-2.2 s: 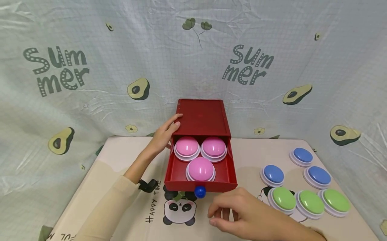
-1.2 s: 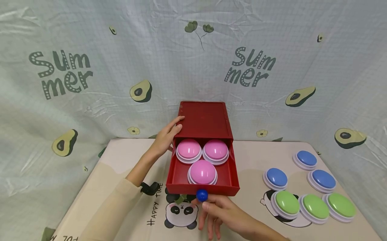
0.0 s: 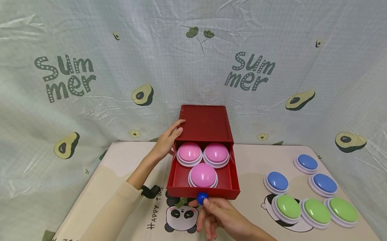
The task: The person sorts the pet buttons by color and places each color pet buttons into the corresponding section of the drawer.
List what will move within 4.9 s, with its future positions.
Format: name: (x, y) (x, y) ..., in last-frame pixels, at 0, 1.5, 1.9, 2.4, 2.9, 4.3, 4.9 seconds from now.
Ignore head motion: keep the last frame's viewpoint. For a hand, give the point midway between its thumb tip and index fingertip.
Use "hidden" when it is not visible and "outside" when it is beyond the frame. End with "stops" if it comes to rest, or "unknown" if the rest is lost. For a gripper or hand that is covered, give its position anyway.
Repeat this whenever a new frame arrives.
red drawer with blue knob: (203, 189) (204, 172) (204, 156) (204, 148) stops
red drawer with blue knob: hidden hidden (198, 163) (198, 163) (198, 163) (202, 166) (203, 176)
right hand: (194, 203) (195, 186) (196, 168) (196, 158) (196, 156) (196, 174) (197, 193)

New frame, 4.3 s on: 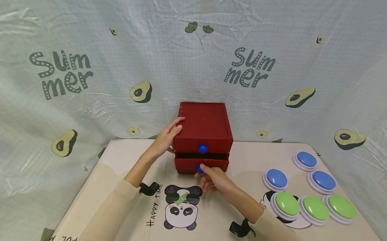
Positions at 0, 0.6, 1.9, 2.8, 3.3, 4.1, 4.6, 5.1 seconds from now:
red drawer with blue knob: (201, 163) (202, 174) (201, 181) stops
right hand: (195, 172) (196, 190) (195, 208) (200, 216) (235, 207) (290, 149) (298, 150) (301, 159)

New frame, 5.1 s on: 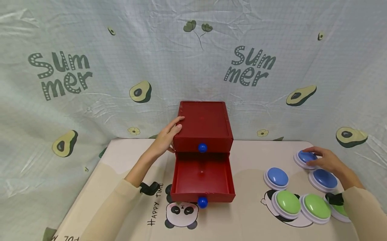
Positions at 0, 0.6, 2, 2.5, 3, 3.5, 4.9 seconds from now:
blue pet button: (306, 159) (306, 159) (294, 146) (276, 143) (254, 149) (230, 160) (193, 175)
right hand: (302, 158) (301, 158) (288, 147) (271, 145) (249, 152) (228, 164) (190, 178)

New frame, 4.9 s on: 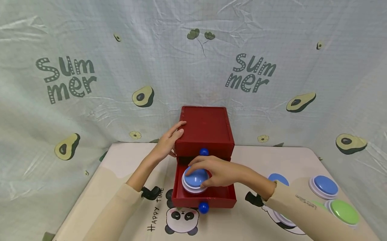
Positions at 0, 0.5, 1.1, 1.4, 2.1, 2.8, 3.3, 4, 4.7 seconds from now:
blue pet button: (195, 179) (191, 178) (192, 178) (191, 180) (191, 172) (190, 167) stops
right hand: (191, 182) (187, 179) (186, 179) (185, 179) (187, 173) (187, 169) (188, 172) (230, 164) (270, 176)

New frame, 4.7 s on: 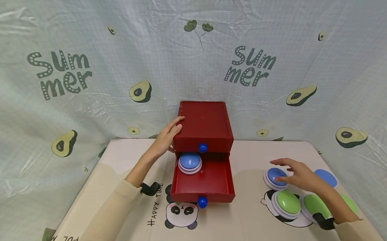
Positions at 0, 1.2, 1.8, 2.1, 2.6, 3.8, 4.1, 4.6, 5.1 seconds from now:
blue pet button: (276, 178) (276, 180) (273, 170) (266, 166) (246, 164) (211, 178) (210, 179) (212, 176) (212, 173)
right hand: (269, 171) (270, 178) (267, 170) (260, 166) (241, 166) (205, 181) (204, 181) (206, 177) (208, 175)

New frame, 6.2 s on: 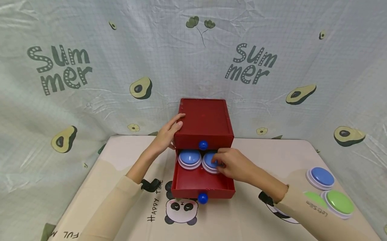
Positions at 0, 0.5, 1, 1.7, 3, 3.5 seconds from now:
right hand: (211, 167) (212, 165) (240, 153) (305, 159) (314, 175) (313, 175)

